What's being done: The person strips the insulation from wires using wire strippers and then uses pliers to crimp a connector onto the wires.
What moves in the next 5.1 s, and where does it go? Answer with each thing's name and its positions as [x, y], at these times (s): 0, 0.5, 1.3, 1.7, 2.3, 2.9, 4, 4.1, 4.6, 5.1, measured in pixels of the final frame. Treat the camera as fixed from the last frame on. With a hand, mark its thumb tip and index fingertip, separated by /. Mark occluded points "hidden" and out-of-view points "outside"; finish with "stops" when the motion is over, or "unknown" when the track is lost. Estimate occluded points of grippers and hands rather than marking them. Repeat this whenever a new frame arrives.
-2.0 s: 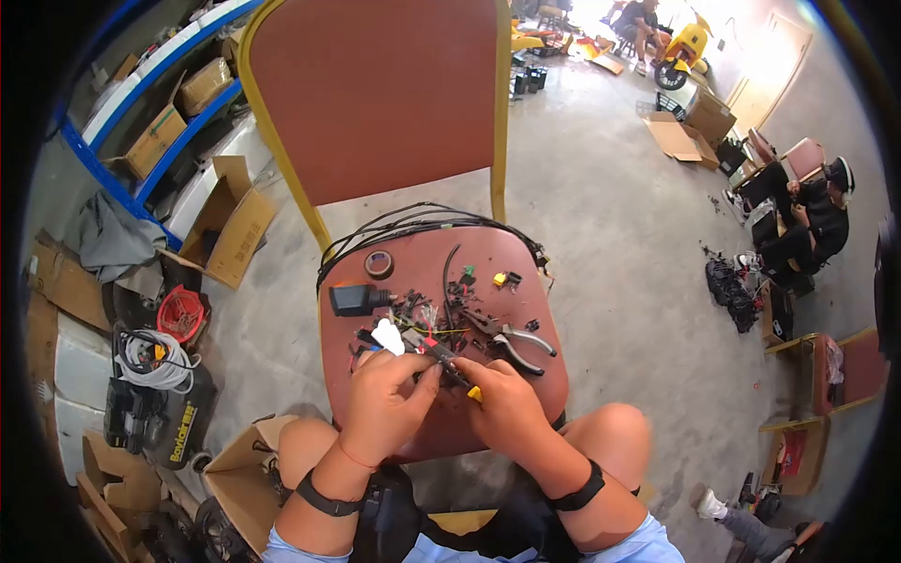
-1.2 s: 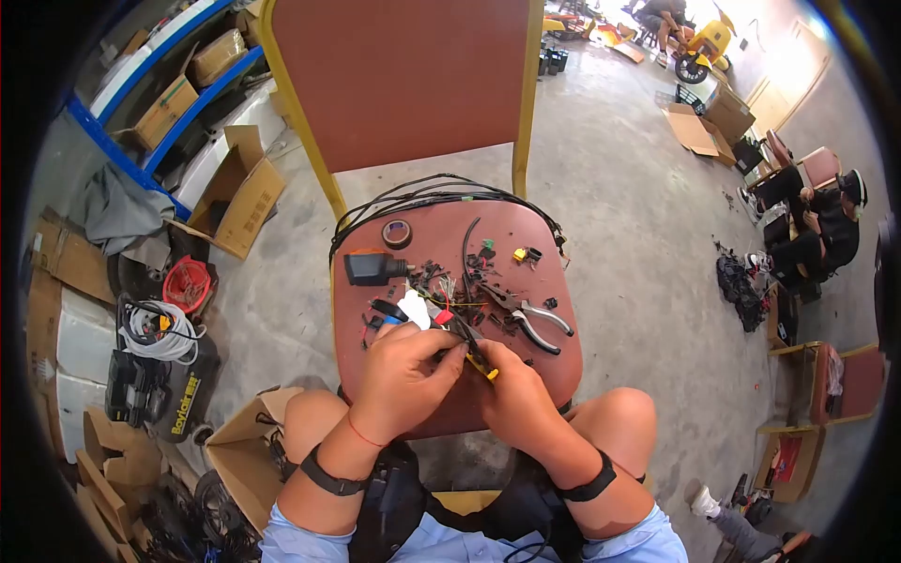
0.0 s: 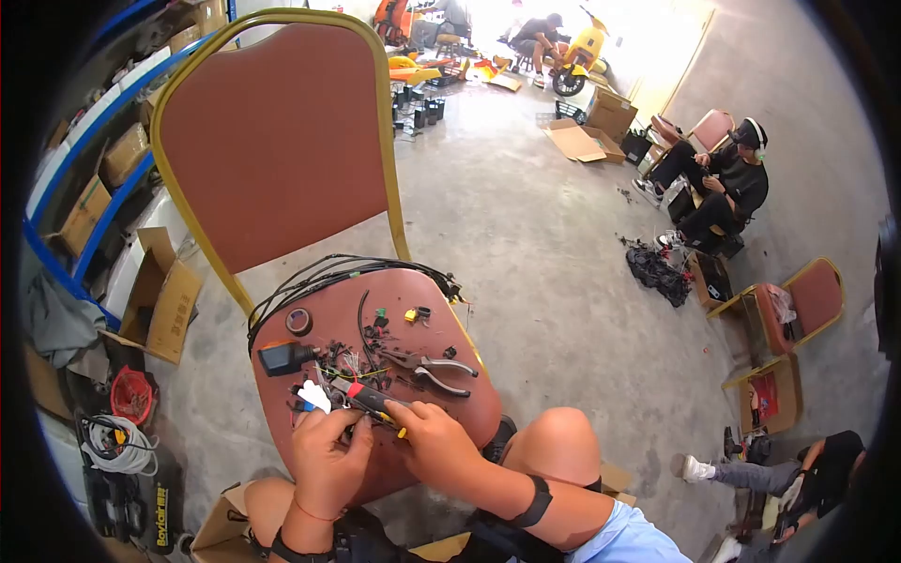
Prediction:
short black wire with connector: [353, 426] [349, 431] [343, 433] [334, 428] [337, 431] [332, 429] [347, 429] stops
right hand: [408, 442]/[392, 403] [411, 444]/[400, 398] [406, 454]/[365, 397] [402, 451]/[363, 404] [396, 455]/[373, 417] [392, 445]/[368, 413] [401, 443]/[381, 412] [405, 444]/[380, 411] [412, 449]/[386, 411] [408, 447]/[378, 406]

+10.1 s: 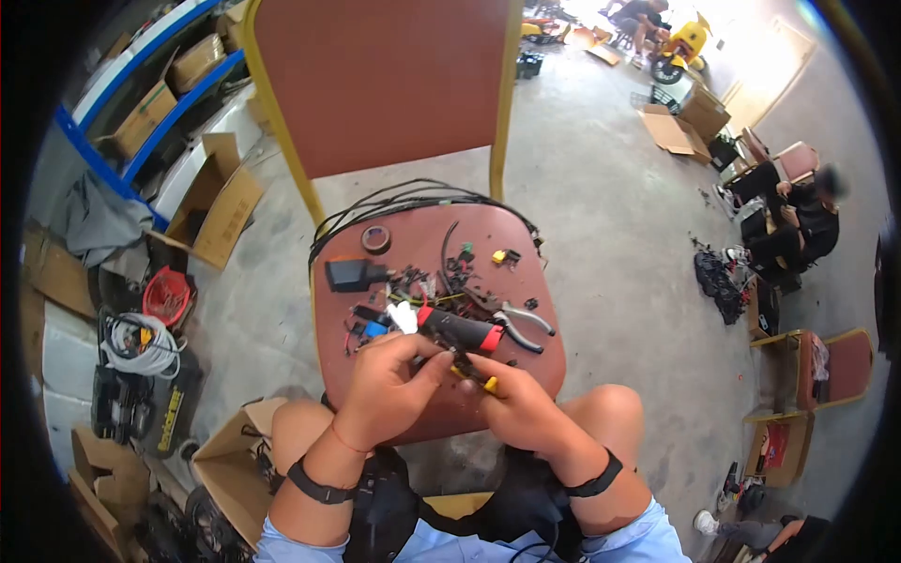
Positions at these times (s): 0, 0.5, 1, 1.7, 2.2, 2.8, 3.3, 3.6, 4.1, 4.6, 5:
left hand: [446, 362]/[439, 358] [447, 358]/[443, 356] [450, 358]/[443, 353] [446, 361]/[437, 355] [442, 361]/[442, 355] [435, 363]/[438, 360] [427, 363]/[433, 358] [431, 360]/[438, 353] [439, 359]/[435, 358] [438, 354]/[432, 352] [447, 356]/[442, 352]
right hand: [471, 390]/[453, 357] [467, 385]/[456, 354] [481, 395]/[461, 350] [479, 390]/[468, 362] [477, 389]/[468, 361] [471, 390]/[470, 367] [473, 388]/[467, 363] [485, 392]/[468, 351] stops

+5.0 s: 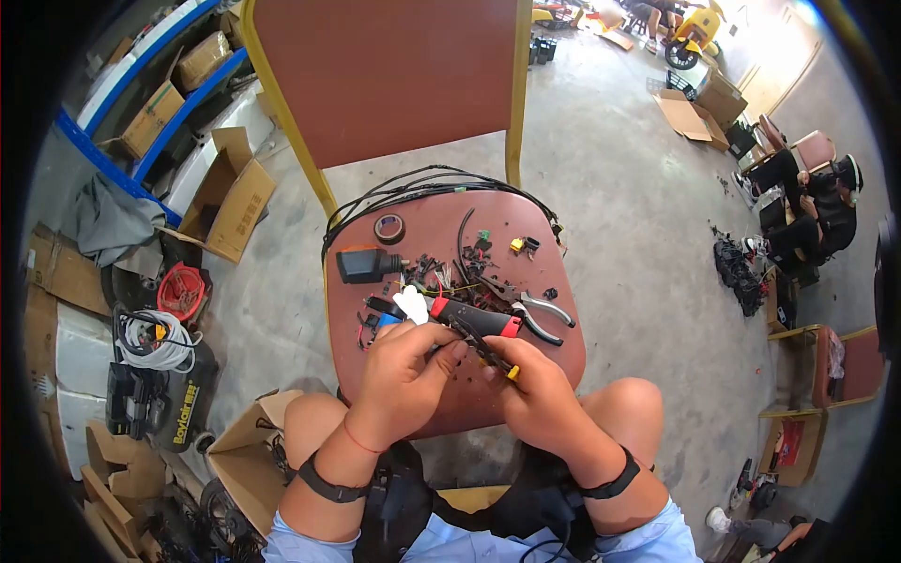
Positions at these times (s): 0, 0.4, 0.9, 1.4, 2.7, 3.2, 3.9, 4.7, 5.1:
yellow-handled wire strippers: [494, 359] [493, 363] [491, 368] [492, 368] [494, 372] [494, 365] [488, 372] stops
short black wire with connector: [438, 349] [435, 352] [439, 356] [439, 356] [442, 364] [441, 355] [440, 367] [435, 366] [431, 370]
left hand: [461, 350]/[457, 346] [455, 353]/[451, 347] [462, 358]/[456, 350] [463, 358]/[457, 352] [467, 362]/[465, 355] [460, 355]/[456, 347] [459, 364]/[454, 360] [450, 363]/[445, 364] [452, 367]/[446, 363]
right hand: [505, 381]/[484, 339] [504, 386]/[482, 344] [490, 389]/[480, 352] [501, 390]/[481, 353] [499, 403]/[476, 365] [503, 393]/[484, 345] [495, 400]/[479, 354] [486, 395]/[479, 363] [481, 390]/[484, 367]

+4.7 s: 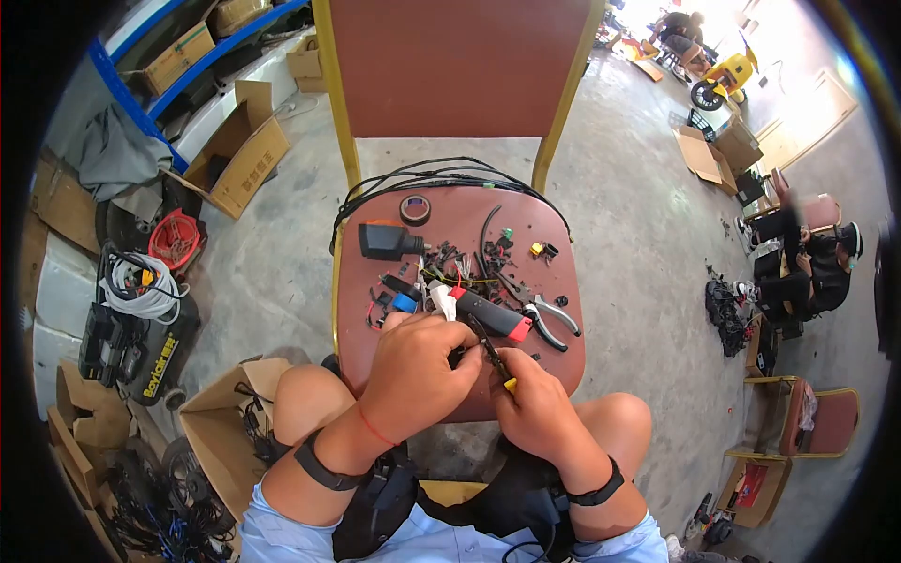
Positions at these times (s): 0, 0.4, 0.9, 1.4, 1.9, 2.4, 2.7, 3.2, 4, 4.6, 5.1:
left hand: [475, 352]/[469, 352] [477, 356]/[472, 351] [479, 353]/[475, 347] [489, 358]/[484, 354] [492, 362]/[487, 356] [490, 360]/[487, 352] [481, 349]/[476, 341] [481, 349]/[482, 337] [482, 352]/[482, 346] stops
right hand: [498, 388]/[495, 357] [495, 383]/[500, 360] [502, 384]/[502, 360] [500, 392]/[492, 357] [515, 389]/[503, 345] [514, 388]/[502, 344] [510, 385]/[498, 342] [514, 392]/[498, 347] [520, 389]/[508, 342] [504, 378]/[511, 358] [500, 376]/[517, 368]

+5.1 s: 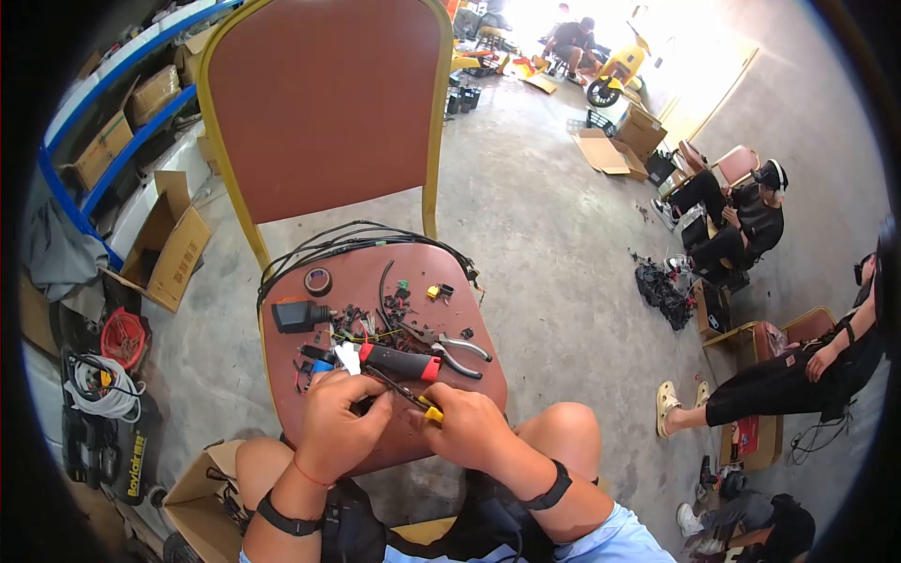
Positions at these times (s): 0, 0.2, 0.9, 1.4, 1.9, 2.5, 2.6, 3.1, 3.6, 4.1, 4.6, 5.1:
right hand: [413, 414]/[428, 403] [409, 412]/[423, 405] [420, 414]/[423, 398] [420, 414]/[422, 401] [411, 412]/[410, 386] [412, 410]/[413, 389] [411, 412]/[415, 394] [413, 410]/[413, 387] [435, 419]/[408, 379] [441, 415]/[412, 370] [445, 423]/[414, 376] [449, 427]/[419, 395]

